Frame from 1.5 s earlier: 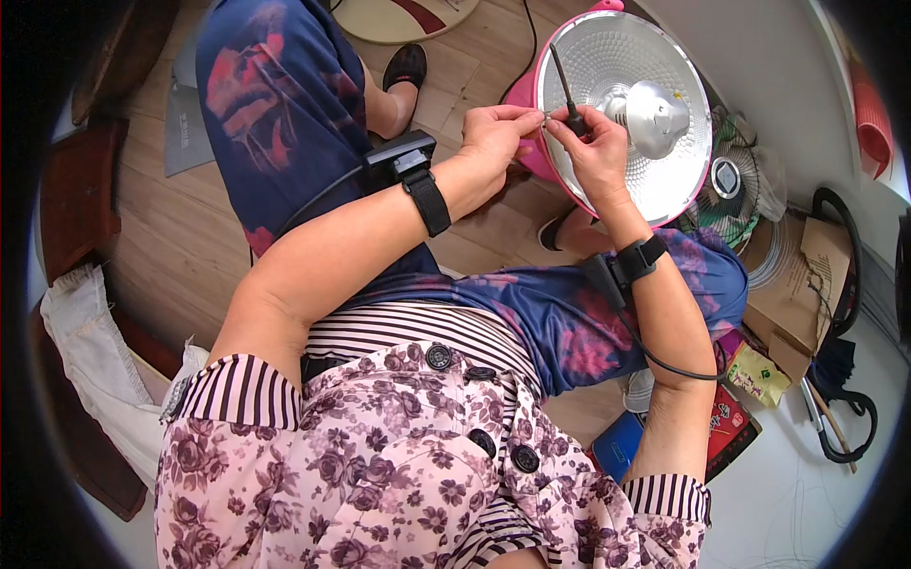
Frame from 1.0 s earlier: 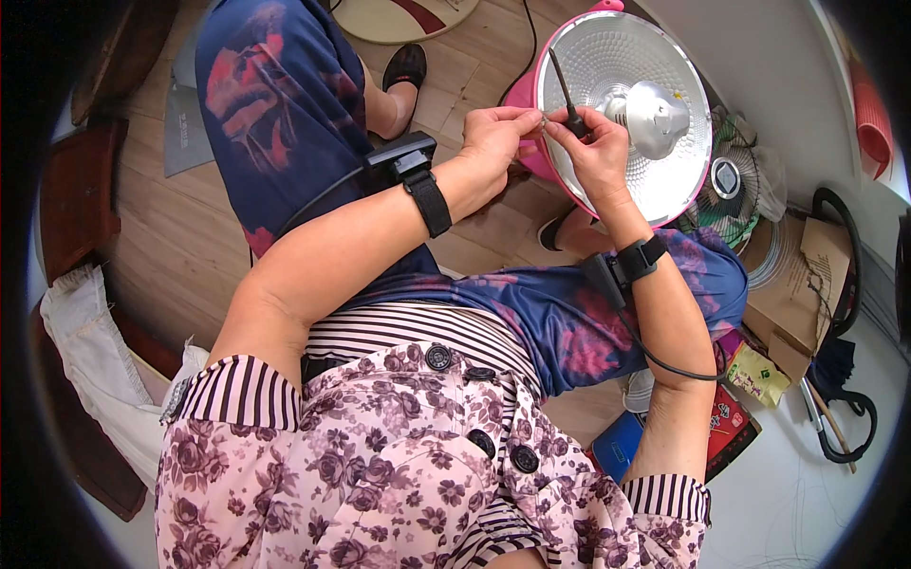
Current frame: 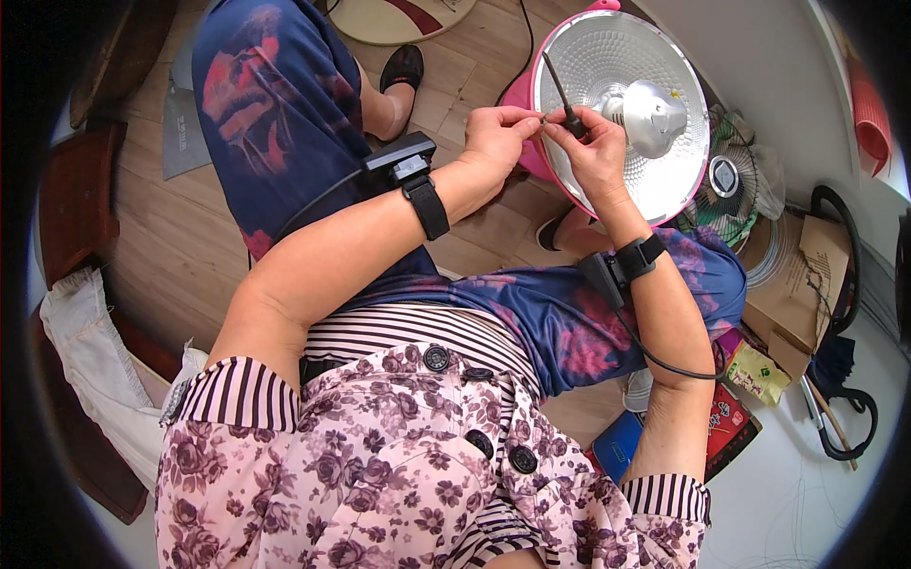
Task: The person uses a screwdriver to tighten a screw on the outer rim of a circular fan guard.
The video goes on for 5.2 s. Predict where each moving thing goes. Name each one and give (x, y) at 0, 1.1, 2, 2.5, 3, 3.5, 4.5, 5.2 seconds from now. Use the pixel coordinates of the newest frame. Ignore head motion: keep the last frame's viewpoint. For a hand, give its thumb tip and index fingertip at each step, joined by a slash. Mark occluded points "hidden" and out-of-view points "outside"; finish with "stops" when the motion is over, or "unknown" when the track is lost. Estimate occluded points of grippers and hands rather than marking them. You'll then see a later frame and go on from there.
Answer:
red-handled screwdriver: (569, 114) (569, 114) (569, 121) (561, 134) (553, 129) (559, 124) (583, 119) (582, 123)
small metal screw: (542, 119) (543, 128) (547, 138) hidden hidden hidden (551, 125) (550, 127)
left hand: (537, 114)/(543, 114) (539, 122)/(547, 129) (547, 148)/(551, 148) (536, 134)/(534, 146) (530, 128)/(525, 129) (531, 125)/(526, 127) (549, 125)/(545, 120) (547, 125)/(541, 120)

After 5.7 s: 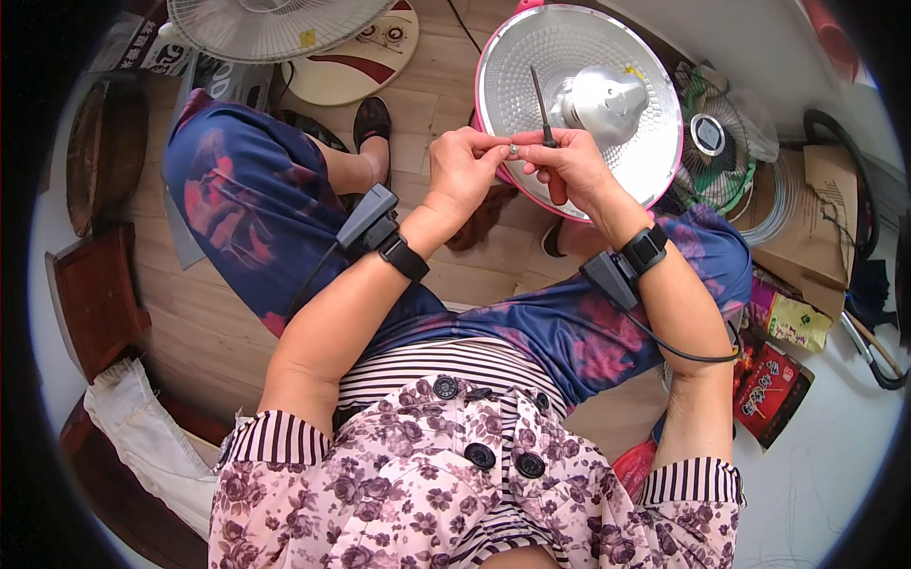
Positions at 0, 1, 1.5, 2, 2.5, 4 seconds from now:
red-handled screwdriver: (548, 135) (541, 133) (546, 124) (541, 120) (532, 130) (523, 128)
small metal screw: (512, 149) (511, 145) (509, 140) (504, 132) (502, 144) (498, 152)
left hand: (505, 144)/(503, 138) (509, 142)/(507, 140) (506, 138)/(505, 131) (499, 122)/(499, 113) (498, 139)/(491, 131) (490, 143)/(496, 142)
right hand: (523, 146)/(517, 140) (514, 148)/(515, 142) (515, 142)/(515, 133) (510, 131)/(509, 124) (508, 140)/(508, 137) (503, 150)/(508, 139)

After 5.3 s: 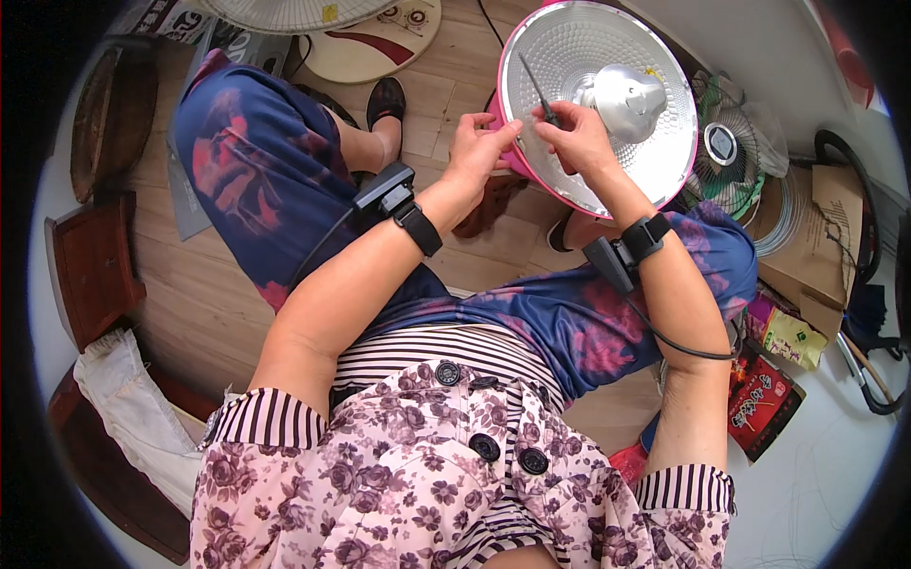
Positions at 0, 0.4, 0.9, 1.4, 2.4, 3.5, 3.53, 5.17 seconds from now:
red-handled screwdriver: (547, 108) (575, 107) (603, 139) (587, 143) (581, 140) stops
left hand: (518, 115)/(496, 114) (515, 128)/(516, 102) (514, 138)/(518, 127) (510, 137)/(518, 131) (511, 139)/(497, 95) (508, 137)/(513, 120) (508, 137)/(513, 121) (508, 135)/(507, 127)
right hand: (534, 115)/(533, 115) (585, 120)/(581, 92) (616, 147)/(612, 132) (604, 149)/(600, 136) (600, 144)/(596, 128) stops

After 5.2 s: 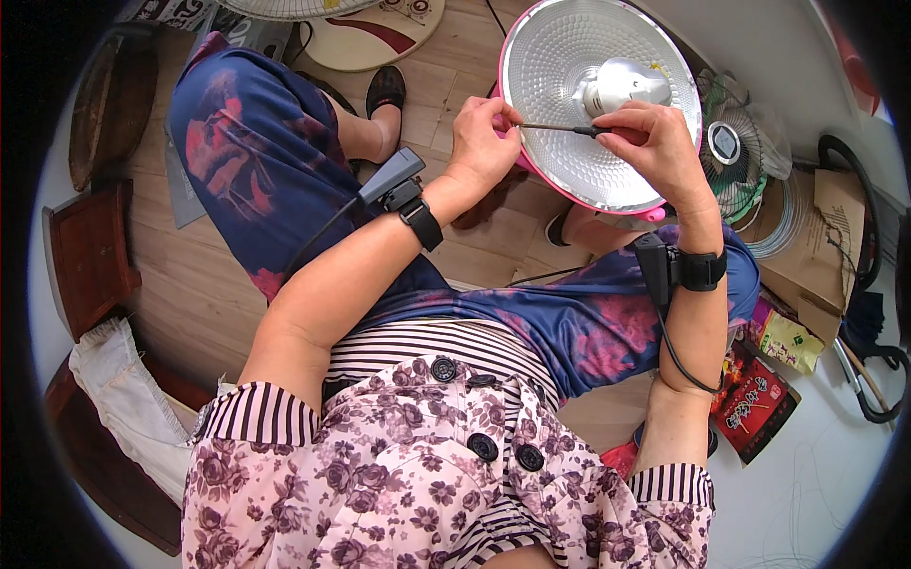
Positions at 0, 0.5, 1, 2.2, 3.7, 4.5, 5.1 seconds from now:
red-handled screwdriver: (585, 131) (585, 131) (579, 123) (574, 120) (571, 117) (572, 118) (564, 122)
right hand: (607, 135)/(601, 120) (606, 136)/(599, 121) (603, 127)/(592, 107) (602, 120)/(590, 107) (599, 120)/(593, 98) (599, 120)/(602, 102) (580, 118)/(594, 110)

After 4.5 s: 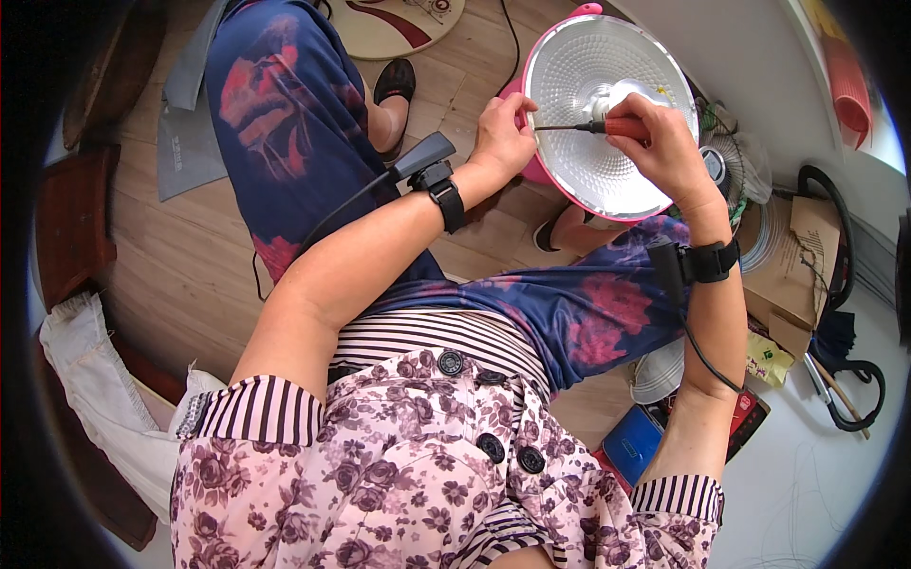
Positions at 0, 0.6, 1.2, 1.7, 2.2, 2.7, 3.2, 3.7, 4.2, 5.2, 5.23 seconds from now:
red-handled screwdriver: (591, 127) (583, 130) (581, 128) (578, 130) (582, 127) (577, 130) (574, 130) (584, 132) (575, 131) (613, 127) (611, 127)
left hand: (521, 124)/(530, 103) (525, 125)/(526, 105) (528, 126)/(527, 106) (524, 124)/(526, 106) (523, 125)/(525, 106) (524, 127)/(524, 106) (525, 126)/(523, 107) (524, 129)/(524, 107) (521, 133)/(523, 109) (510, 130)/(517, 119) (510, 130)/(516, 118)
right hand: (615, 132)/(620, 115) (599, 128)/(611, 122) (599, 135)/(613, 120) (588, 130)/(608, 127) (604, 131)/(613, 123) (591, 130)/(611, 128) (585, 121)/(611, 128) (601, 141)/(606, 122) (590, 125)/(605, 129) (634, 127)/(638, 129) (632, 126)/(637, 129)

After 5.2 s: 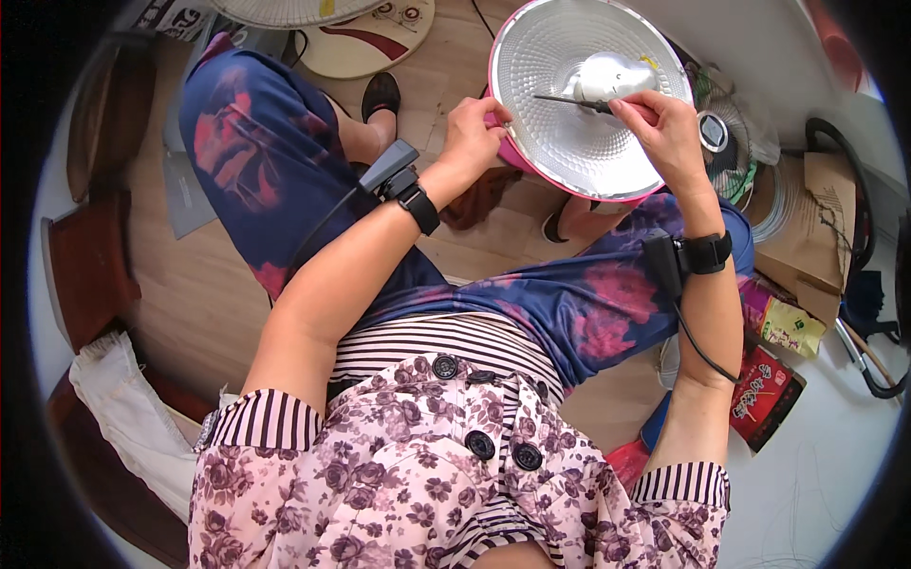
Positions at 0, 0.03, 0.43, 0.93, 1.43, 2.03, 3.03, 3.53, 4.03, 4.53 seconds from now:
red-handled screwdriver: (595, 105) (593, 105) (582, 119) (568, 122) (567, 121) (556, 114) (554, 110) stops
right hand: (615, 101)/(623, 103) (613, 101)/(621, 103) (600, 117)/(608, 113) (588, 119)/(595, 112) (588, 120)/(593, 111) (584, 111)/(579, 96) (573, 108)/(576, 92) (565, 114)/(570, 92) (577, 99)/(580, 83) (569, 110)/(571, 88)

